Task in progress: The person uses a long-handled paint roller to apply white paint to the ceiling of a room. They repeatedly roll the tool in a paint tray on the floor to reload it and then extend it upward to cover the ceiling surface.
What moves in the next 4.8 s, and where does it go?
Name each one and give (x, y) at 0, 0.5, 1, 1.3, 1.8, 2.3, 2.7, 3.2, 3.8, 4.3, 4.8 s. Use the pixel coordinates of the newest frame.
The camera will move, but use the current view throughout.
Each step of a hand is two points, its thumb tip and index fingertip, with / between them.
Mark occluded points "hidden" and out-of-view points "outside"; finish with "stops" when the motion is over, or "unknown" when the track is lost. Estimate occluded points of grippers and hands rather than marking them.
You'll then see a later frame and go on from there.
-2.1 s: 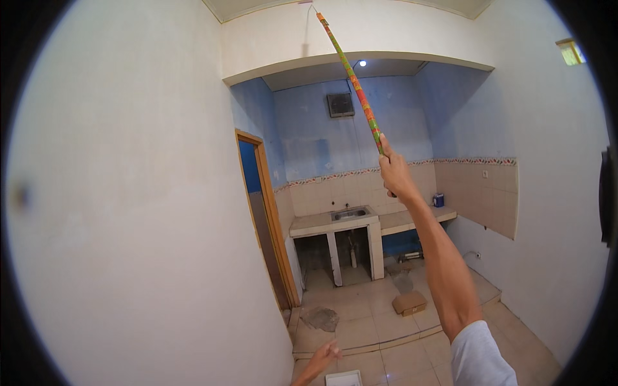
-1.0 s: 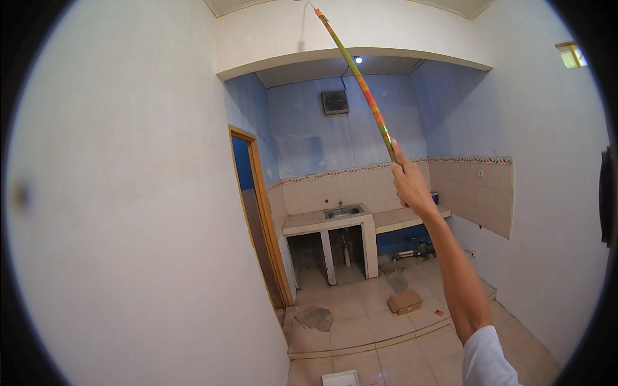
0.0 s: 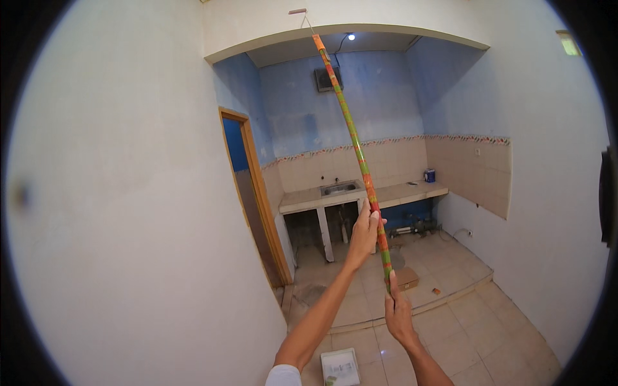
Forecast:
paint roller on a long green and orange pole: (355, 142) (357, 173) (370, 172) (370, 166) (371, 164) (376, 146) (366, 131) (365, 76) (399, 10) (443, 10) (441, 5)
left hand: (377, 213)/(367, 198) (375, 224)/(363, 210) (389, 225)/(381, 210) (386, 214)/(378, 198) (390, 228)/(379, 208) (387, 229)/(377, 213) (365, 325)/(362, 314) (334, 379)/(336, 372) outside/(343, 384) outside outside
right hand: (390, 297)/(395, 270) (386, 339)/(392, 317) (394, 343)/(401, 322) (395, 335)/(403, 312) (399, 333)/(406, 310) (403, 302)/(410, 275) (399, 277)/(406, 249) (403, 168)/(404, 140) (456, 45)/(447, 29) (537, 66)/(516, 49) (542, 59)/(518, 44)

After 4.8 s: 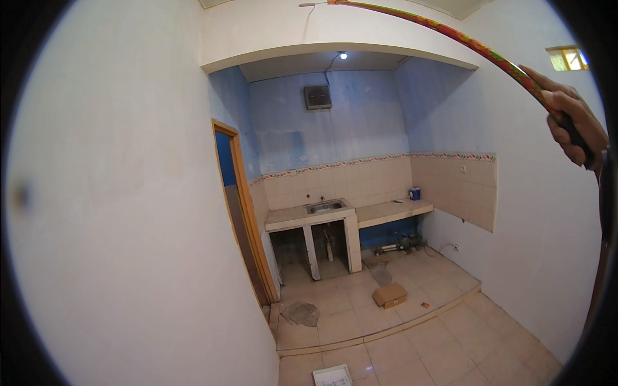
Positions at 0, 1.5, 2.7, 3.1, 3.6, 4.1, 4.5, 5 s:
paint roller on a long green and orange pole: (464, 41) (488, 59) (480, 95) (435, 48) (372, 11) (392, 105) (409, 153) (417, 110)
right hand: (544, 94)/(522, 78) (560, 119)/(533, 97) (564, 209)/(552, 180) (504, 123)/(487, 99) (416, 55)/(407, 43) (443, 252)/(442, 209) (466, 318)/(469, 285) (479, 229)/(475, 193)

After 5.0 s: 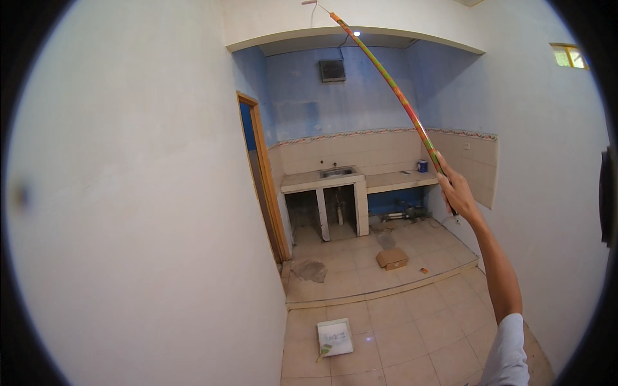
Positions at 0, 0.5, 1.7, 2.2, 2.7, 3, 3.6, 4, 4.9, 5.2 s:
paint roller on a long green and orange pole: (396, 91) (375, 126) (391, 329) (388, 385) (378, 376) (380, 381) outside (381, 385) outside outside
left hand: outside outside (403, 346)/(406, 354) outside outside outside outside outside outside outside
right hand: (442, 175)/(440, 150) (405, 239)/(409, 213) outside outside outside outside outside outside outside outside

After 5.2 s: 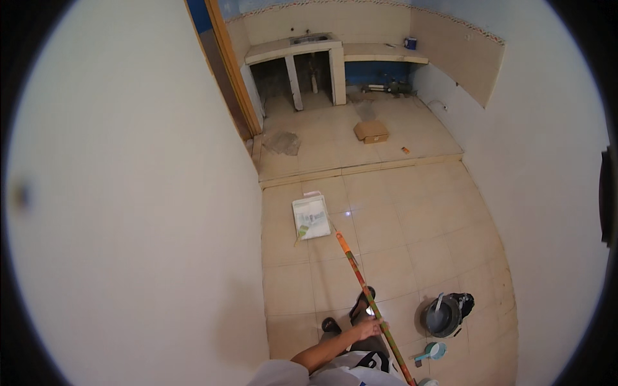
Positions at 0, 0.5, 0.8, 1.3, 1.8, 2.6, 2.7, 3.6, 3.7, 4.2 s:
paint roller on a long green and orange pole: (370, 299) (396, 222) (431, 71) outside outside outside outside hidden outside hidden
left hand: (383, 318)/(384, 319) (405, 267)/(410, 257) (445, 99)/(448, 100) (429, 30)/(418, 22) (413, 17)/(398, 8) (386, 124)/(376, 111) (371, 159)/(366, 151) (329, 255)/(326, 245) (331, 255)/(328, 246) (330, 259)/(327, 251)
right hand: (409, 368)/(413, 357) (407, 321)/(414, 306) (422, 304)/(430, 285) (437, 194)/(445, 164) (428, 166)/(433, 138) (423, 41)/(425, 19) (424, 23)/(426, 2) outside outside outside

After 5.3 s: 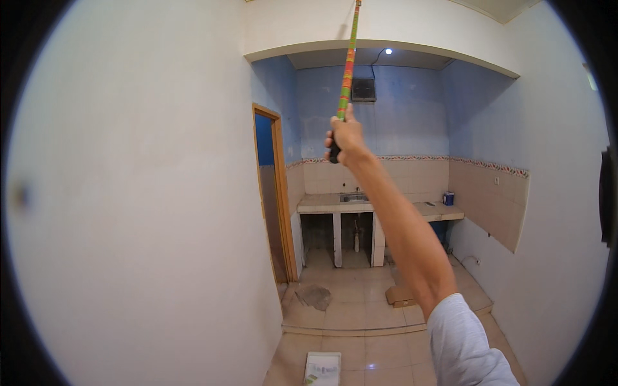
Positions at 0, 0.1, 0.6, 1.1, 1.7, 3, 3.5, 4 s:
paint roller on a long green and orange pole: (350, 63) (364, 74) (326, 62) (353, 71) (407, 116) (406, 132) (407, 168) (408, 157)
right hand: (332, 122)/(349, 109) (351, 135)/(361, 123) (299, 120)/(303, 122) (340, 132)/(344, 133) (423, 214)/(422, 206) (421, 239)/(429, 217) (414, 306)/(425, 285) (418, 293)/(428, 271)

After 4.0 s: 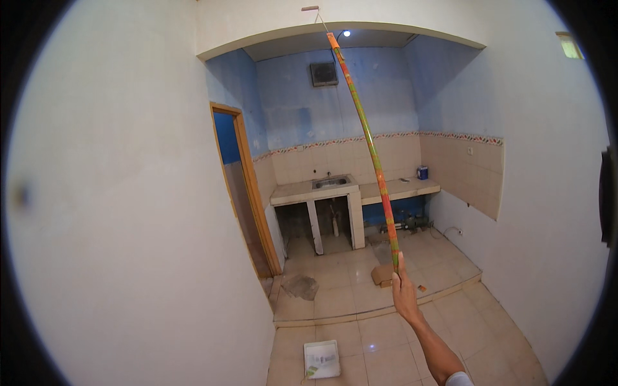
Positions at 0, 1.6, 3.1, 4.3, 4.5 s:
paint roller on a long green and orange pole: (368, 137) (358, 114) (366, 162) (378, 112) (373, 89)
left hand: outside (330, 355)/(328, 349) (386, 237)/(375, 220) (373, 250)/(367, 237) (357, 280)/(354, 267)
right hand: (396, 277)/(404, 253) (383, 235)/(391, 209) (386, 315)/(396, 291) (401, 234)/(408, 208) (397, 198)/(402, 172)

